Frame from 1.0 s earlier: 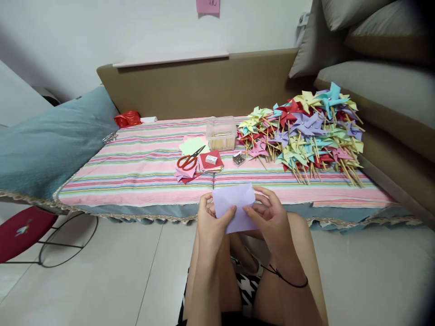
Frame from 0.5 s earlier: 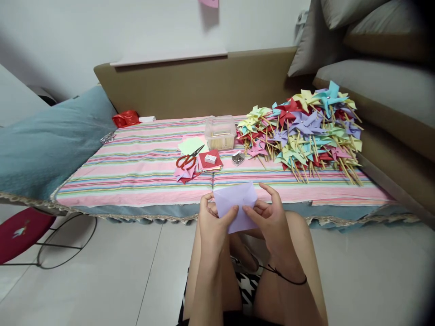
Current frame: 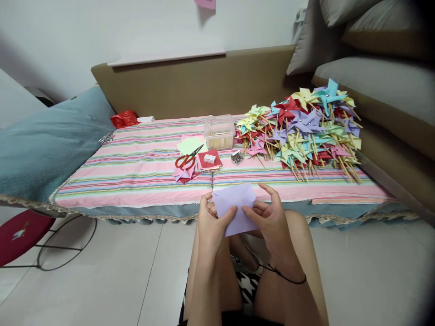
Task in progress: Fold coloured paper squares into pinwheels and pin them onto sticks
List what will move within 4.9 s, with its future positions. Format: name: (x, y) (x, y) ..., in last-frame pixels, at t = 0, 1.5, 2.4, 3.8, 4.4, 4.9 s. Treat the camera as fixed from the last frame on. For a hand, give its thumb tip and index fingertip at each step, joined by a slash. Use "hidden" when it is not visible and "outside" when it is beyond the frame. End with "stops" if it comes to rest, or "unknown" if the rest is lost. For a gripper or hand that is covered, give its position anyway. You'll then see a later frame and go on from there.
purple paper square: (236, 207) (226, 158) (204, 154) (206, 161) stops
left hand: (238, 206)/(219, 196) (227, 153)/(219, 154) (199, 150)/(192, 151) (207, 168)/(202, 158) (229, 162)/(223, 150) (230, 167)/(217, 153)
right hand: (244, 207)/(258, 185) (229, 153)/(237, 148) (213, 154)/(215, 154) (211, 164)/(209, 159) (232, 167)/(239, 151) (236, 166)/(250, 146)

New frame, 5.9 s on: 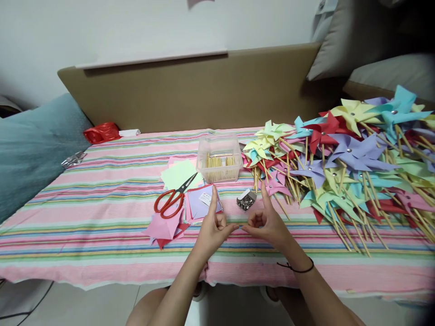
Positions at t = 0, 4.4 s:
left hand: (239, 223)/(212, 191) (223, 230)/(209, 238)
right hand: (242, 227)/(263, 187) (254, 229)/(256, 234)

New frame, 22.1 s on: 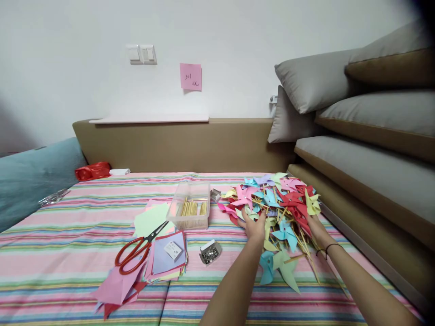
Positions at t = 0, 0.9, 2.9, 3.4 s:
bunch of colourful pinwheels: (279, 210) (291, 214) hidden hidden
left hand: (264, 212)/(243, 209) (299, 227)/(274, 214) unknown

